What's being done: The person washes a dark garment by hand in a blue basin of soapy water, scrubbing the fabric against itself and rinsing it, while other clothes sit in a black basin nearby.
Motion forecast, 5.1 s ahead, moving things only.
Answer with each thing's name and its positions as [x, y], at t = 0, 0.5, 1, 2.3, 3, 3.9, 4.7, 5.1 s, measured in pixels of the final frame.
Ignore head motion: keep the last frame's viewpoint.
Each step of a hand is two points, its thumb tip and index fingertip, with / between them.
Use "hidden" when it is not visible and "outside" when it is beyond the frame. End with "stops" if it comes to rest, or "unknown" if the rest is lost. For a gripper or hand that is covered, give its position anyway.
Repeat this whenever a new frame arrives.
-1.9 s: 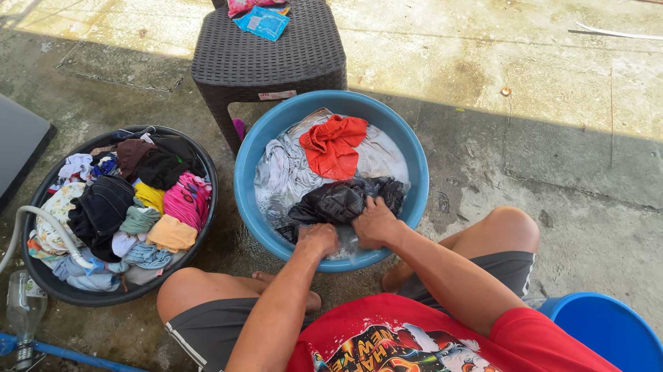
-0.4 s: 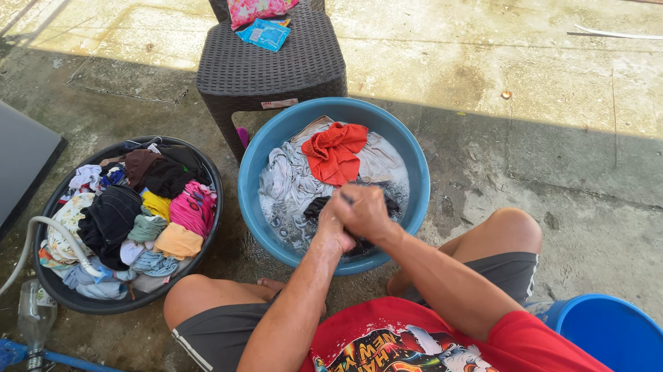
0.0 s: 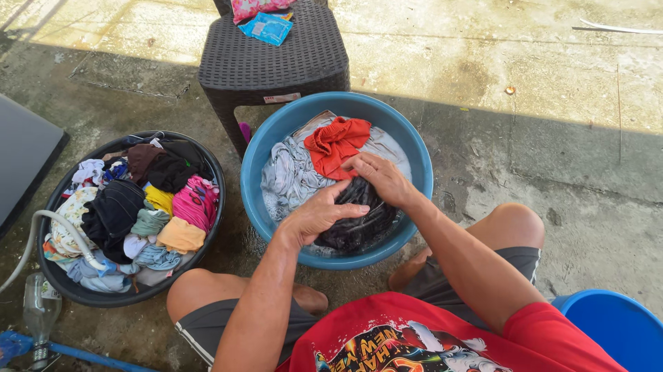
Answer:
dark wet garment: [360, 214] [374, 176] [371, 187] [353, 210] [349, 176] [355, 204] [361, 199] [369, 199]
left hand: [362, 211]/[366, 194] [335, 195]/[342, 204] [348, 229]/[349, 213] [375, 237]/[373, 224] [295, 185]/[307, 173] [334, 198]/[337, 204] [336, 176]/[346, 176] [349, 185]/[358, 186]
right hand: [355, 163]/[347, 166] [420, 97]/[405, 106] [394, 144]/[383, 147] [311, 165]/[318, 130] [406, 127]/[396, 126] [361, 217]/[351, 210] [320, 215]/[317, 209] [329, 226]/[344, 221]

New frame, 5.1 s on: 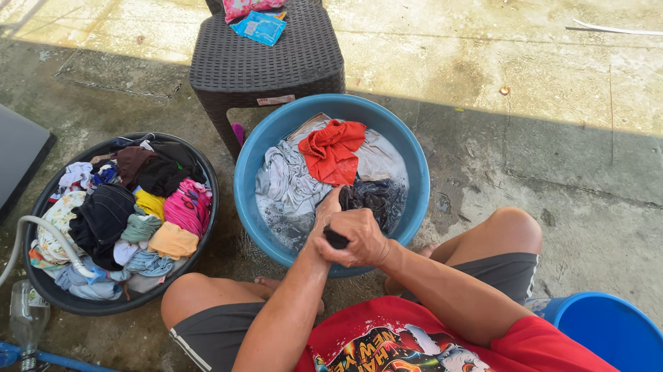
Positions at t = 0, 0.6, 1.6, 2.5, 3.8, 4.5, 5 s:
dark wet garment: [365, 205] [366, 193] [337, 207] [355, 197] [350, 220] [331, 181] [340, 205]
left hand: [345, 190]/[354, 191] [359, 231]/[355, 223] [329, 251]/[330, 245] [310, 190]/[329, 190] [329, 197]/[343, 200] [295, 183]/[291, 151] [333, 252]/[325, 250]
right hand: [325, 233]/[340, 228] [370, 126]/[360, 146] [359, 231]/[354, 221] [388, 148]/[369, 152] [342, 183]/[346, 180] [382, 144]/[380, 143] [360, 229]/[359, 214]

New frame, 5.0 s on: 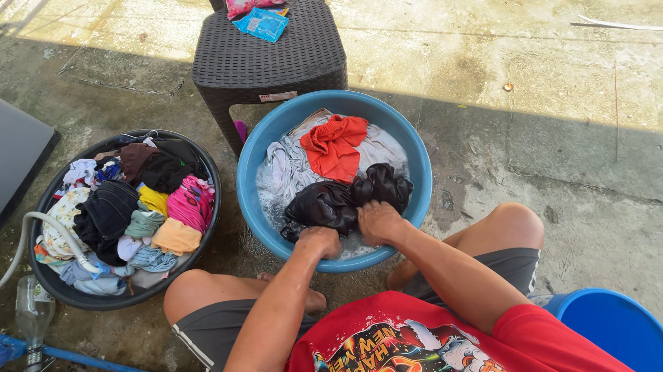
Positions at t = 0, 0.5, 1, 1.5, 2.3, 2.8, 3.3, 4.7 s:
dark wet garment: [344, 200] [329, 194] [356, 215] [359, 204] [355, 190] [342, 204] [347, 205] [343, 196]
left hand: [336, 248]/[329, 246] [263, 160]/[283, 158] [345, 183]/[360, 192] [360, 206]/[366, 211] [331, 221]/[322, 189] [326, 191]/[334, 178] [325, 175]/[344, 178] [343, 238]/[326, 233]
right hand: [364, 225]/[362, 210] [378, 196]/[381, 187] [338, 187]/[342, 188] [360, 144]/[377, 151] [391, 141]/[378, 141] [359, 217]/[362, 210] [339, 197]/[325, 196] [364, 245]/[358, 205]

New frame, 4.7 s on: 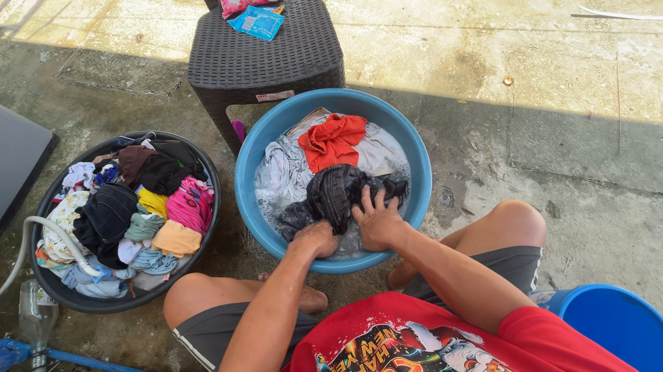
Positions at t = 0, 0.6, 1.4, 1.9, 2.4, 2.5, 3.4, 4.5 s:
dark wet garment: [340, 196] [351, 186] [354, 211] [351, 211] [322, 201] [321, 198] [338, 205] [340, 193]
left hand: [340, 239]/[324, 234] [322, 218]/[325, 205] [335, 171]/[352, 181] [339, 190]/[347, 198] [299, 200]/[310, 192] [305, 200]/[316, 190] [337, 242]/[319, 226] [321, 174]/[333, 176]
right hand: [362, 245]/[355, 205] [390, 131]/[392, 144] [329, 181]/[343, 188] [354, 158]/[368, 168] [360, 207]/[354, 195] [347, 233]/[347, 199] [366, 234]/[364, 218] [365, 154]/[344, 160]

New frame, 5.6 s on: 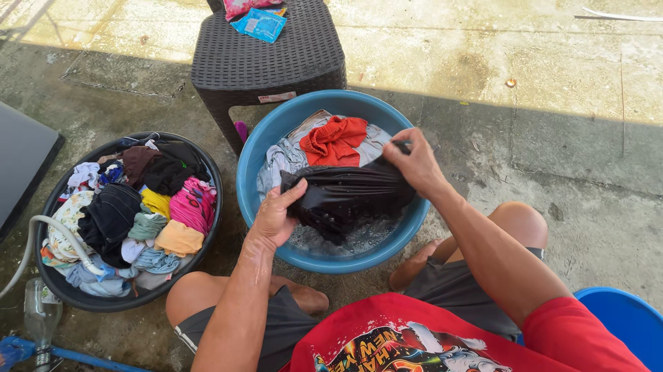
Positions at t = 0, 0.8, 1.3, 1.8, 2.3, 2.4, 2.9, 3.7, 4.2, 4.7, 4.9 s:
dark wet garment: [347, 196] [348, 200] [360, 207] [344, 191] [340, 201] [347, 206] [374, 186] [358, 194] [371, 209] [345, 205] [362, 210]
left hand: [302, 183]/[308, 175] [308, 177]/[319, 192] [352, 212]/[342, 187] [327, 211]/[318, 203] [345, 238]/[339, 227] [344, 228]/[340, 217] [353, 236]/[355, 228] [338, 187]/[352, 188] [332, 195]/[352, 192] [330, 181]/[337, 177] [359, 237]/[354, 226]
right hand: [384, 146]/[398, 140] [312, 227]/[318, 219] [318, 233]/[333, 229] [377, 205]/[369, 174] [367, 237]/[356, 211] [357, 210]/[342, 188] [375, 131]/[383, 130] [396, 133]/[382, 141] [320, 221]/[334, 221] [354, 213]/[356, 208] [363, 195]/[358, 193]

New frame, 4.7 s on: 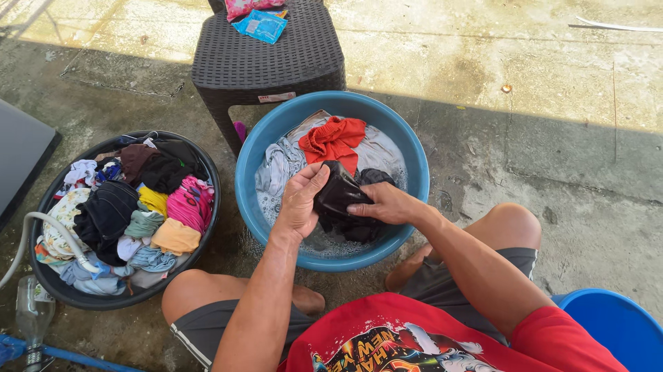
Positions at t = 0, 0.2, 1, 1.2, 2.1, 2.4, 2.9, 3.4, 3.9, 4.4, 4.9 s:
dark wet garment: [344, 202] [361, 207] [356, 193] [344, 198] [365, 191] [335, 200] [365, 191] [356, 207] [357, 206] [336, 167] [346, 204]
left hand: [329, 177]/[336, 173] [357, 234]/[353, 223] [316, 213]/[305, 203] [324, 242]/[317, 239] [332, 214]/[328, 222] [289, 166]/[304, 173] [326, 182]/[344, 183] [347, 195]/[357, 200] [346, 232]/[340, 191] [253, 158]/[271, 144] [333, 242]/[329, 236]
right hand: [353, 210]/[355, 206] [362, 192]/[357, 190] [384, 173]/[371, 165] [372, 232]/[358, 229] [395, 132]/[395, 146] [370, 224]/[370, 201] [320, 222]/[312, 216] [349, 178]/[357, 166] [365, 196]/[363, 190] [420, 106]/[412, 105] [372, 234]/[362, 216]

